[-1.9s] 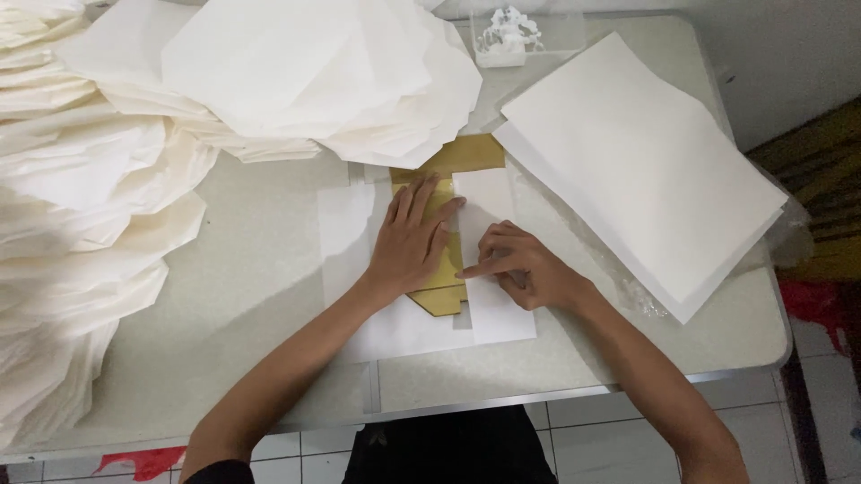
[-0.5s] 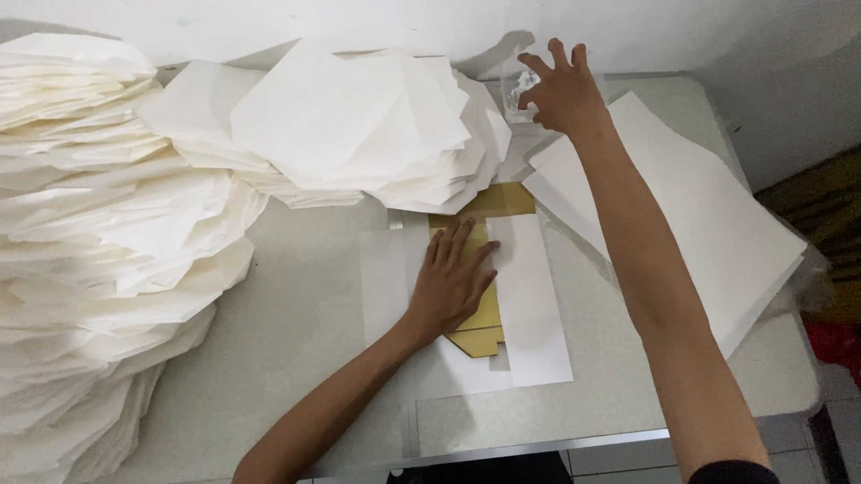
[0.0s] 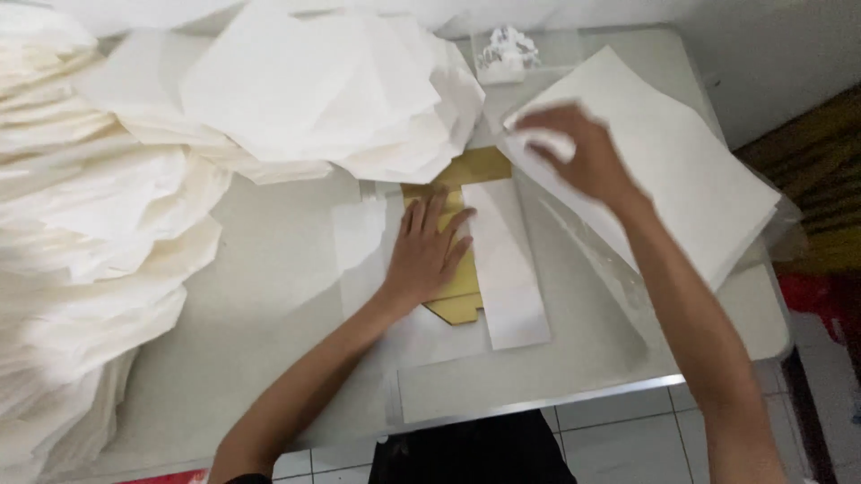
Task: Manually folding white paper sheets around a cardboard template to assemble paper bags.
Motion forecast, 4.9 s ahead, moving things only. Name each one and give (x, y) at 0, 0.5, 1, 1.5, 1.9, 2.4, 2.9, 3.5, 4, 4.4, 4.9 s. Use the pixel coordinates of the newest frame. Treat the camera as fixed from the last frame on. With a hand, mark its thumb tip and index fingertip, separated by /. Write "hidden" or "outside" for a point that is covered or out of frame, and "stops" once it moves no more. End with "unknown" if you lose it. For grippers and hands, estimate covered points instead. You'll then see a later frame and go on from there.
left hand: (468, 239)/(474, 210) (469, 237)/(473, 209) (467, 238)/(473, 212) (468, 237)/(473, 212) (466, 236)/(472, 213) (467, 237)/(474, 213) (466, 237)/(473, 212) (466, 236)/(472, 212) (475, 246)/(474, 208) (474, 251)/(454, 196) (473, 250)/(454, 193)
right hand: (527, 146)/(516, 124) (510, 295)/(492, 297) (509, 305)/(492, 323) (509, 297)/(489, 301) (522, 297)/(495, 311) (512, 320)/(489, 337) (517, 303)/(489, 319) (565, 358)/(503, 344) (513, 347)/(492, 354) (513, 256)/(478, 233) (495, 202)/(463, 182)

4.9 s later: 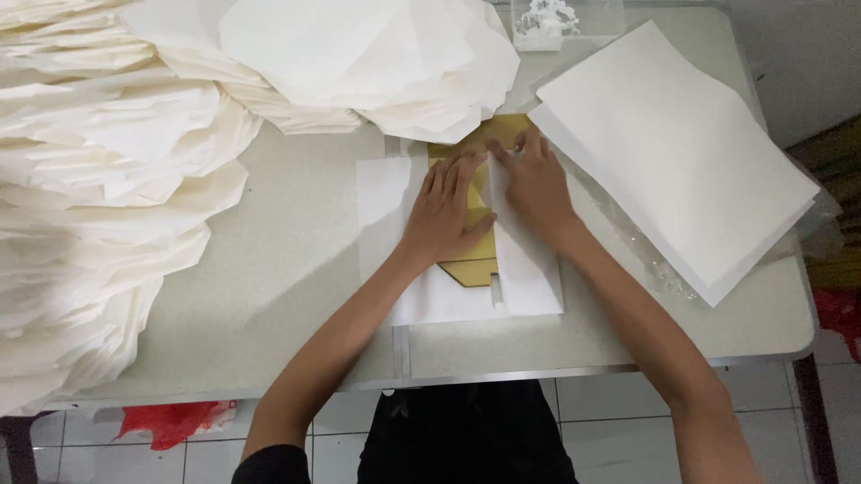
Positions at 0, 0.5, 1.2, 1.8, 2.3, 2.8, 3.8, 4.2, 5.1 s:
white paper sheet folded into a bag: (509, 247) (510, 236) (511, 234) (511, 241) (508, 253) (520, 266) (510, 254) (505, 258) (499, 256)
yellow cardboard template: (478, 199) (478, 199) (478, 195) (475, 206) (517, 154) stops
left hand: (494, 216)/(481, 155) (469, 200)/(482, 157) (484, 194)/(482, 157) (462, 175)/(458, 149) (413, 251)/(382, 219) (484, 265)/(469, 175) (510, 277)/(501, 217) (517, 297)/(508, 223) (493, 175)/(485, 167)
right hand: (521, 171)/(491, 148) (591, 45)/(561, 22) (560, 35)/(536, 34) (515, 192)/(497, 148) (527, 201)/(515, 155) (536, 218)/(536, 165) (533, 215)/(537, 163) (528, 213)/(532, 165) (532, 216)/(541, 166)

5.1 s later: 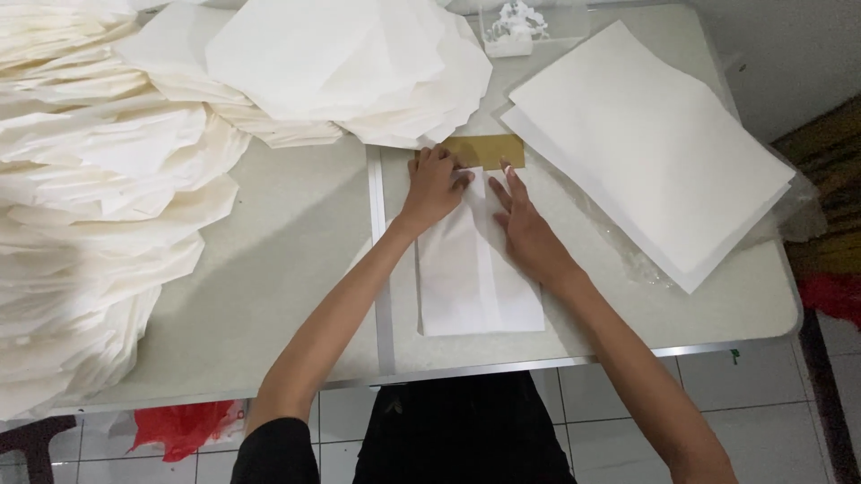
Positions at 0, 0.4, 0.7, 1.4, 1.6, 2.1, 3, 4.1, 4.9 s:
left hand: (471, 176)/(464, 169) (462, 157)/(464, 154) (474, 172)/(469, 167) (460, 169)/(460, 169) (475, 176)/(468, 173) (477, 187)/(475, 175) (477, 289)/(469, 248) (463, 333)/(445, 285) (461, 265)/(444, 289)
right hand: (499, 211)/(506, 163) (493, 217)/(505, 165) (491, 220)/(498, 168) (486, 219)/(494, 168) (486, 216)/(503, 161) (487, 218)/(511, 166) (525, 183)/(494, 186) (503, 330)/(487, 272) (508, 287)/(507, 191)

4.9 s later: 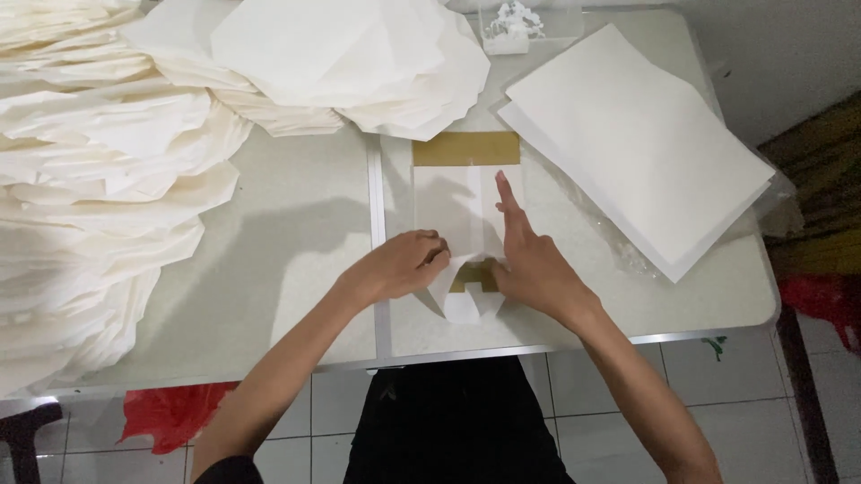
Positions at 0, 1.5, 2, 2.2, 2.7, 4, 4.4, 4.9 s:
white paper sheet folded into a bag: (467, 235) (469, 225) (465, 219) (462, 215) (478, 223) (473, 220) (472, 219) (454, 227)
left hand: (458, 250)/(441, 274) (452, 262)/(449, 230) (447, 254)/(455, 209) (454, 240)/(455, 206) (483, 205)/(485, 205) (468, 202)/(465, 181) stops
right hand: (504, 270)/(504, 178) (502, 263)/(520, 185) (495, 238)/(517, 184) (490, 231)/(510, 183) (494, 232)/(516, 178) (500, 247)/(512, 183) (461, 294)/(502, 209) (431, 264)/(452, 181)

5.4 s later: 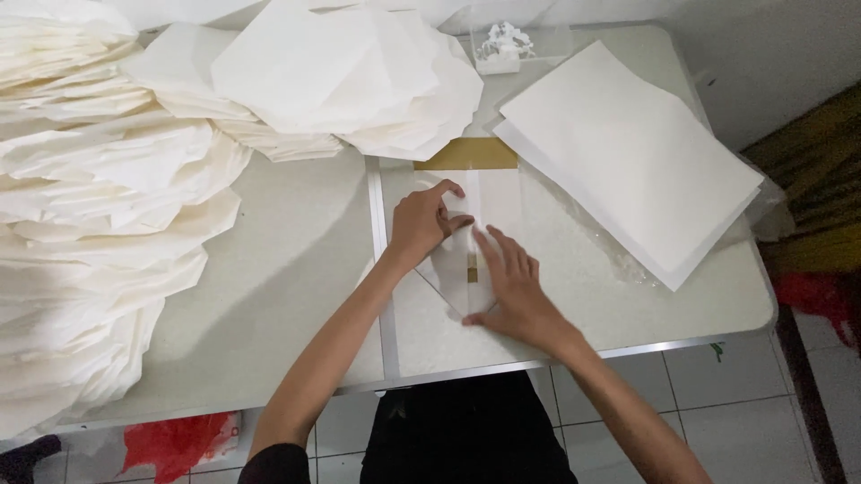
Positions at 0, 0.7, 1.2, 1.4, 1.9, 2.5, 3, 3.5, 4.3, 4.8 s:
white paper sheet folded into a bag: (465, 245) (469, 234) (470, 231) (471, 230) (469, 232) (472, 227) (474, 224) (472, 224) (483, 228) (483, 230)
left hand: (469, 221)/(462, 200) (450, 238)/(459, 226) (455, 247)/(462, 244) (456, 254)/(460, 254) (469, 255)/(464, 230) (462, 242)/(469, 231) (478, 321)/(479, 291) (486, 319)/(483, 308) (486, 304)/(483, 298) (480, 306)/(465, 268)
right hand: (465, 325)/(470, 230) (490, 241)/(499, 180) (502, 249)/(504, 185) (505, 254)/(504, 186) (479, 252)/(497, 180) (483, 252)/(504, 186) (497, 254)/(481, 215) (510, 285)/(483, 253) (499, 298)/(491, 265) (493, 306)/(490, 256)

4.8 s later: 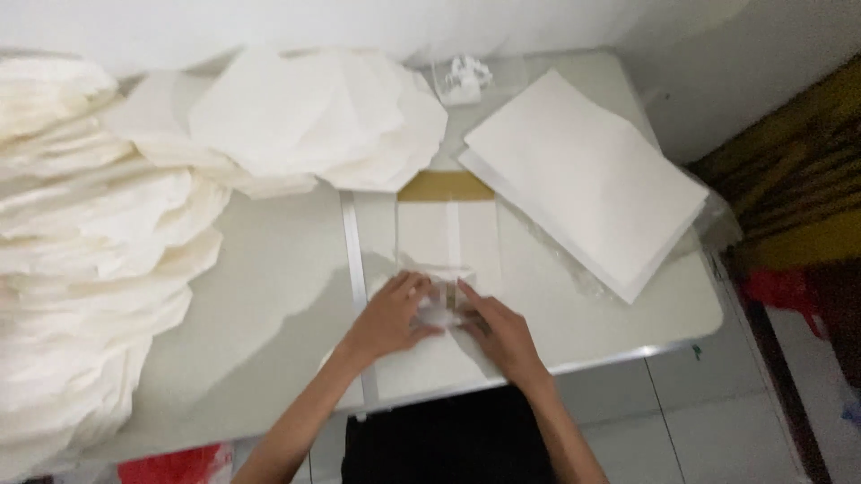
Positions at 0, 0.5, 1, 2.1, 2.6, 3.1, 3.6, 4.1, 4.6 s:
white paper sheet folded into a bag: (449, 258) (446, 262) (448, 253) (452, 249) (449, 250) (450, 258) (471, 292) (476, 284) (413, 220)
yellow cardboard template: (448, 187) (448, 187) (448, 187) (448, 187) (448, 187) (448, 187) (469, 217) (396, 265) (347, 255)
left hand: (448, 331)/(435, 294) (437, 321)/(439, 317) (442, 309)/(455, 267) (463, 307)/(459, 285) (459, 304)/(463, 296) (465, 327)/(460, 314) (457, 220)/(451, 177) (423, 224)/(400, 209) (326, 226)/(338, 223)
right hand: (462, 328)/(457, 282) (467, 322)/(460, 281) (467, 312)/(491, 255) (479, 300)/(472, 258) (477, 305)/(466, 254) (466, 321)/(455, 295) (474, 354)/(468, 306) (516, 282)/(567, 227) (471, 197)/(477, 149)

